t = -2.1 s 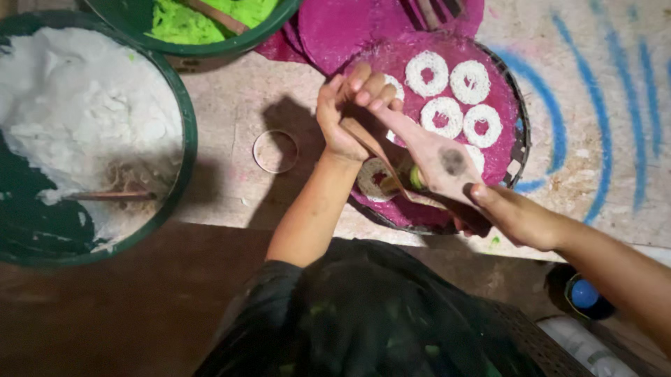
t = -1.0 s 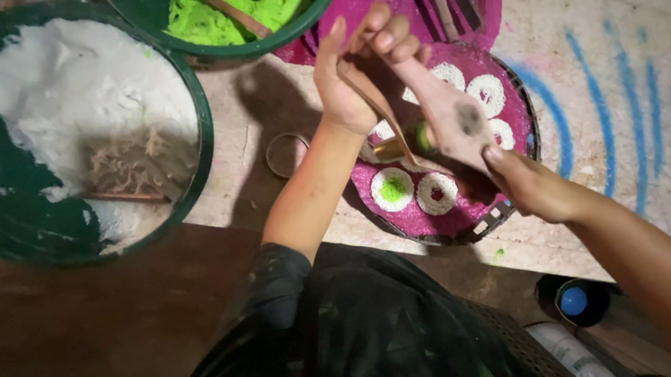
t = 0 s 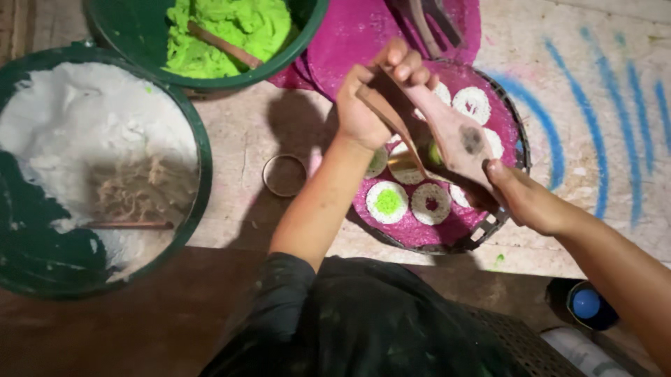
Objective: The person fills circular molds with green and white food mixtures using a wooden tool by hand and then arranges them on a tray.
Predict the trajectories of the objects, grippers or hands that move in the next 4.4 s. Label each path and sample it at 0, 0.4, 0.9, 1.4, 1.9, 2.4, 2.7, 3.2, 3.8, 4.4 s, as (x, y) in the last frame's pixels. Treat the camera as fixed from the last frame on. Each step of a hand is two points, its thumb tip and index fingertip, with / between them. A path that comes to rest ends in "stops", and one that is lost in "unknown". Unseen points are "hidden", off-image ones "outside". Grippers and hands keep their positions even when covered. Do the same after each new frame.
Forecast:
wooden dough press with green residue: (446, 147) (443, 151) (440, 120) (417, 103) (462, 88) (466, 85) (469, 96) (496, 125) (528, 109) (536, 103)
left hand: (373, 71)/(386, 69) (380, 75)/(394, 85) (371, 37)/(385, 43) (337, 31)/(351, 40) (394, 5)/(403, 12) (400, 12)/(409, 22) (416, 8)/(424, 19) (445, 45)/(451, 58) (495, 10)/(498, 24) (490, 17)/(491, 32)
right hand: (495, 160)/(474, 191) (474, 168)/(473, 202) (477, 137)/(470, 167) (438, 117)/(446, 145) (497, 105)/(490, 142) (488, 99)/(492, 109) (493, 111)/(483, 145) (518, 148)/(513, 153) (549, 139)/(527, 165) (553, 123)/(545, 143)

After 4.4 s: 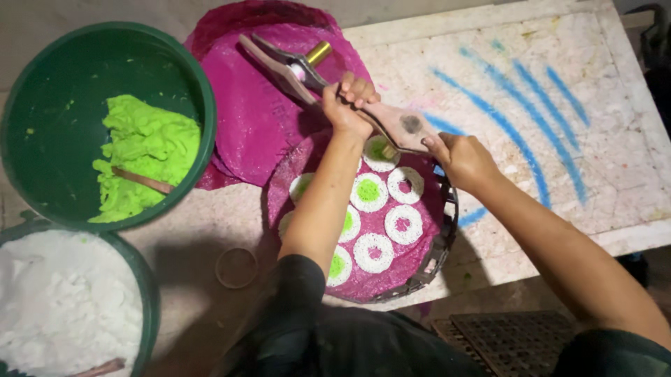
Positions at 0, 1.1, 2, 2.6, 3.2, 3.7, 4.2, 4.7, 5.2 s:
wooden dough press with green residue: (405, 128) (400, 125) outside outside outside outside (28, 206) (29, 208) outside
wooden spatula with green dough: (143, 181) (143, 181) (143, 181) (128, 172) (158, 169) (145, 145) (134, 170) (122, 171) (83, 137)
left hand: (336, 80)/(343, 90) (374, 161)/(360, 105) outside (7, 211)/(23, 206) (5, 170)/outside (21, 174)/(6, 167) (69, 219)/(49, 206) (68, 213)/(38, 196) outside
right hand: (423, 140)/(434, 154) (431, 174)/(439, 164) outside (92, 190)/(115, 168) (127, 187)/(134, 183) (93, 180)/(93, 170) (30, 231)/(30, 224) (19, 210)/(21, 207) (18, 193)/outside

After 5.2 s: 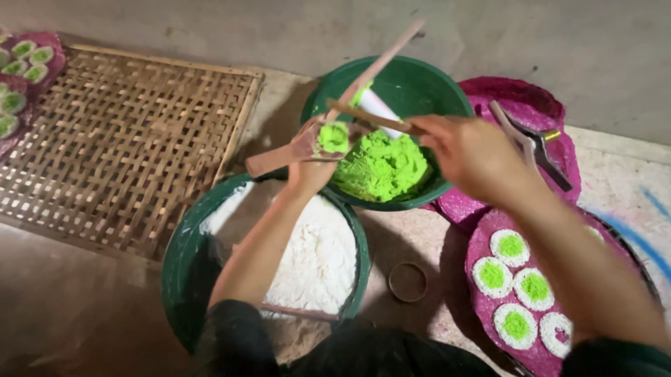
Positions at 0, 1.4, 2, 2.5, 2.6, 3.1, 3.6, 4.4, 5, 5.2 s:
wooden dough press with green residue: (335, 134) (318, 125) (468, 211) (532, 304) (557, 335) outside outside (652, 320) outside outside
wooden spatula with green dough: (375, 119) (394, 141) stops
left hand: (348, 136)/(340, 121) (329, 142)/(325, 132) (433, 243)/(460, 213) (546, 330)/(541, 314) (570, 351)/(575, 340) outside (636, 265)/(649, 267) (623, 242)/(642, 247) (626, 228)/(644, 243) (632, 228)/(649, 241)
right hand: (432, 146)/(419, 126) (428, 158)/(418, 151) (585, 177)/(508, 123) (640, 349)/outside outside outside outside outside/(661, 370) outside outside

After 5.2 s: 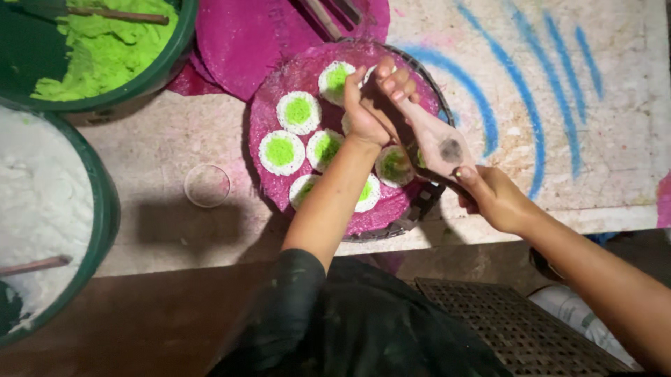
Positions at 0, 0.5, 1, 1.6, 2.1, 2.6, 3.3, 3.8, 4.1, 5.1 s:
wooden dough press with green residue: (432, 152) (452, 121) (439, 112) (195, 221) (229, 193) stops
pink mesh sheet with dough rounds: (346, 139) (346, 139) (346, 139) (346, 139) (346, 139) (360, 152) (362, 161) (384, 141) (502, 107) (557, 70)
left hand: (362, 65)/(379, 77) (388, 14)/(402, 25) (373, 19)/(389, 31) (150, 147)/(154, 130) (210, 119)/(211, 122) (274, 151)/(263, 133) (286, 164)/(292, 139) (347, 150)/(365, 117) (538, 95)/(571, 60) (572, 126)/(587, 108)
right hand: (462, 169)/(459, 197) (490, 135)/(479, 170) (464, 127)/(464, 151) (425, 167)/(416, 139) (465, 170)/(474, 159) (446, 165)/(457, 158) (457, 159)/(457, 156) (523, 155)/(525, 132) outside outside

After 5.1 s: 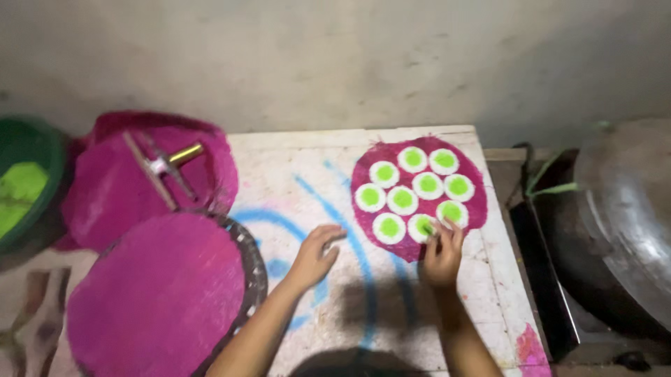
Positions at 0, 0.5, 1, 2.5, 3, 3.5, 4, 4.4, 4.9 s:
wooden dough press with green residue: (29, 335) (29, 335) (29, 335) (35, 320) (10, 302) outside stops
wooden dough press with white residue: (159, 167) (159, 167) (159, 167) (186, 199) (231, 236) (203, 250) (160, 267) (89, 298) (87, 303)
small ring mold: hidden hidden hidden hidden (14, 324) (22, 332) (43, 330) (38, 336) (38, 336)
pink mesh sheet with dough rounds: (417, 196) (419, 173) stops
left hand: (335, 251)/(343, 234) (179, 335)/(175, 317) (35, 359)/outside (37, 352)/outside (5, 338)/outside (28, 350)/(24, 344) (46, 329)/(39, 295) outside outside/(2, 296)
right hand: (432, 239)/(433, 225) (293, 294)/(283, 286) (247, 276)/(257, 259) (185, 245)/(192, 229) (224, 286)/(233, 268) (193, 304)/(202, 285) (158, 317)/(176, 309) (94, 293)/(138, 322) (76, 306)/(123, 322)

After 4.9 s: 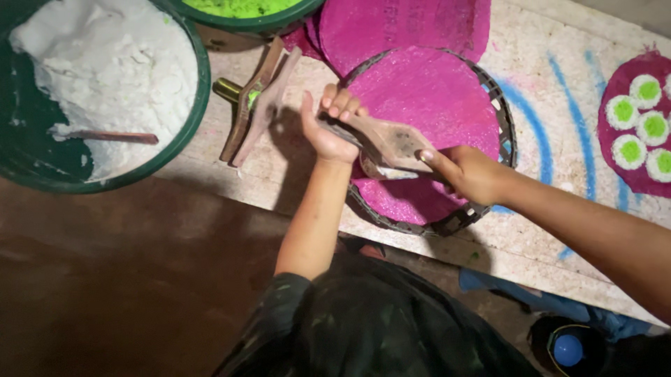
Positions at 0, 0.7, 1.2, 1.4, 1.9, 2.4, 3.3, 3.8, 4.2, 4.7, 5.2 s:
wooden dough press with white residue: (396, 149) (386, 144) (497, 140) (540, 155) (512, 177) (494, 312) outside outside outside outside outside
small ring mold: (374, 168) (374, 168) (378, 161) (382, 151) (392, 103) (392, 103) (392, 103) (392, 103) (392, 103) hidden hidden
wooden spatula with white dough: (115, 136) (115, 136) (115, 136) (115, 136) (115, 136) (115, 136) (115, 136) (94, 129) (62, 99) (106, 121) (178, 144)
left hand: (304, 92)/(324, 107) (302, 81)/(319, 101) (384, 187)/(368, 128) (389, 176)/(369, 121) (471, 188)/(484, 159) (452, 304)/(470, 302) outside outside outside outside outside
right hand: (423, 153)/(438, 183) (413, 151)/(422, 167) (542, 173)/(502, 195) (578, 199)/(512, 195) (533, 238)/(548, 210) (568, 344)/(552, 306) (62, 117)/(37, 107) (80, 124)/(78, 109) (50, 82)/(70, 85) (135, 119)/(82, 129) (218, 127)/(163, 131)

